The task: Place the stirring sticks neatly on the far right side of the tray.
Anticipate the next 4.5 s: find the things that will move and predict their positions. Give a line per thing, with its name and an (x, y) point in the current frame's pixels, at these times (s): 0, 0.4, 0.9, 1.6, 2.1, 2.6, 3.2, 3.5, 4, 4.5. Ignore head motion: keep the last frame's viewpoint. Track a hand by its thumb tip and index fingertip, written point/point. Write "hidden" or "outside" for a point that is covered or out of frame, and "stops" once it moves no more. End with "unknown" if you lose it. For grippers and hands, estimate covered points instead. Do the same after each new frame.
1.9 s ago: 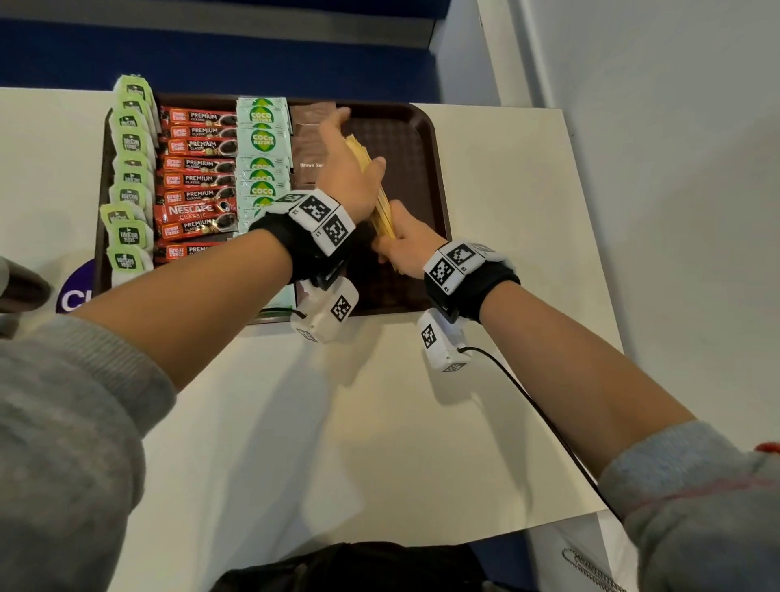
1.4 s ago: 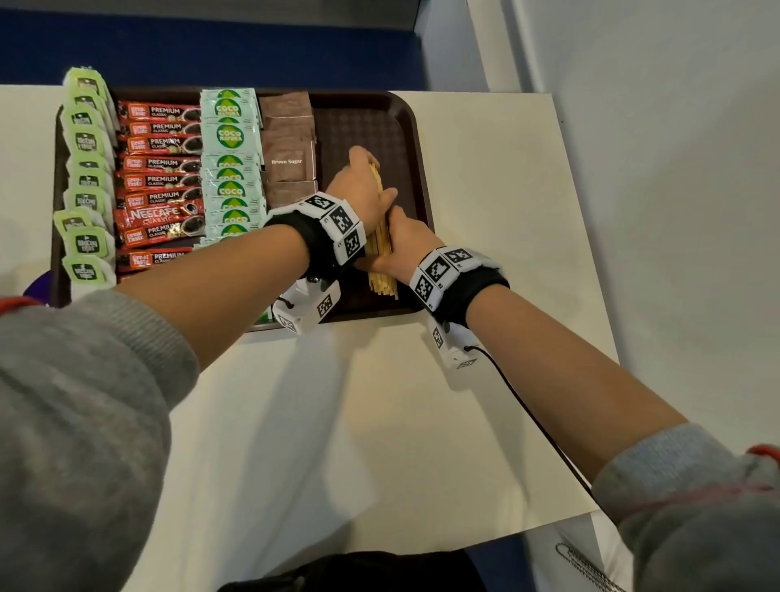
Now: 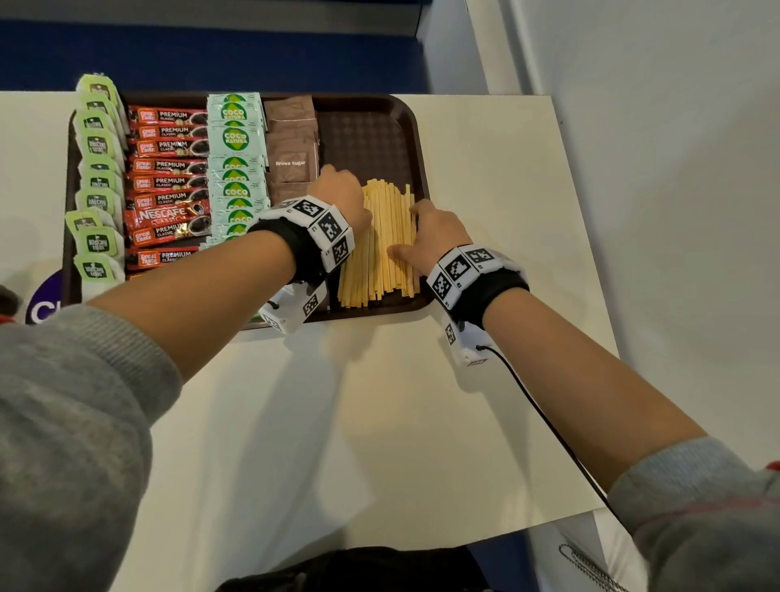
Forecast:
bundle of wooden stirring sticks: (381, 242) (378, 248) (381, 251) (382, 252) (381, 250) (530, 221) stops
brown tray of sachets: (250, 207) (250, 207) (250, 207) (250, 207) (250, 207) (250, 207) (252, 208) (254, 211) (344, 226) (427, 205)
left hand: (361, 205)/(342, 185) (356, 210)/(337, 183) (365, 217)/(346, 182) (362, 223)/(340, 193) (364, 222)/(348, 184) (301, 252)/(292, 243) (213, 329)/(234, 316) (220, 330)/(238, 319) (313, 338)/(328, 324) (399, 306)/(413, 296)
right hand: (391, 248)/(412, 212) (363, 207)/(375, 165) (370, 216)/(367, 172) (371, 225)/(372, 180) (369, 231)/(370, 183) (312, 262)/(314, 241) (304, 319)/(305, 307) (306, 320)/(303, 310) (394, 330)/(388, 321) (473, 302)/(465, 293)

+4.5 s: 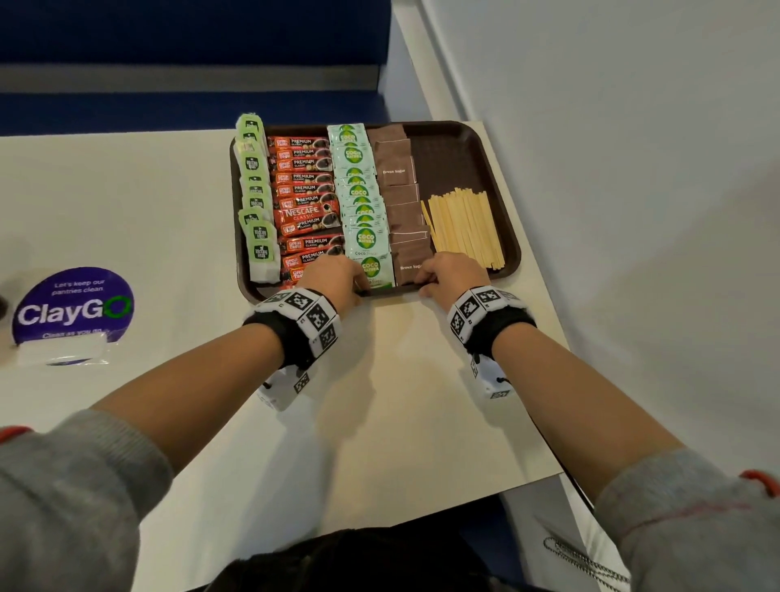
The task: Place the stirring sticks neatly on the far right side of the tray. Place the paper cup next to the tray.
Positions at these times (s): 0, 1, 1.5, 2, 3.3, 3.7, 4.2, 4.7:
brown tray of sachets: (373, 205) (389, 198) (389, 199) (389, 198) (383, 194) stops
brown paper cup with white inside: outside outside outside outside outside outside (122, 224) (227, 230)
brown paper cup with white inside: outside outside outside outside outside outside (3, 256) (174, 176)
left hand: (355, 293)/(368, 285) (372, 279)/(384, 271) (371, 277)/(385, 274) (372, 277)/(384, 273) outside outside (46, 273)/outside (197, 201)/(164, 154)
right hand: (422, 287)/(416, 282) (433, 276)/(428, 270) (437, 274)/(429, 271) (437, 274)/(429, 269) outside outside (86, 254)/(122, 202) (197, 251)/(229, 210)

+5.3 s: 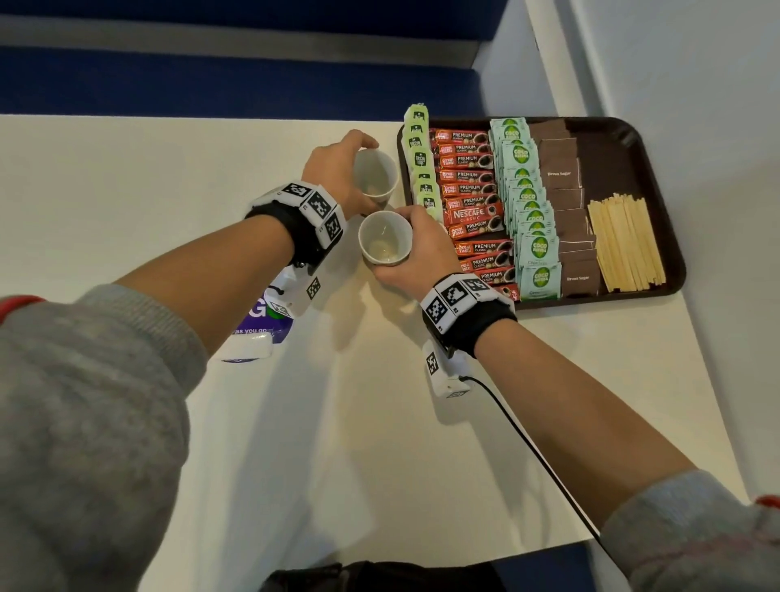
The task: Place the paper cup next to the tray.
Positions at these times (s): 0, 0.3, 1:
left hand: (391, 206)/(368, 145) (380, 208)/(347, 149) (353, 222)/(336, 174)

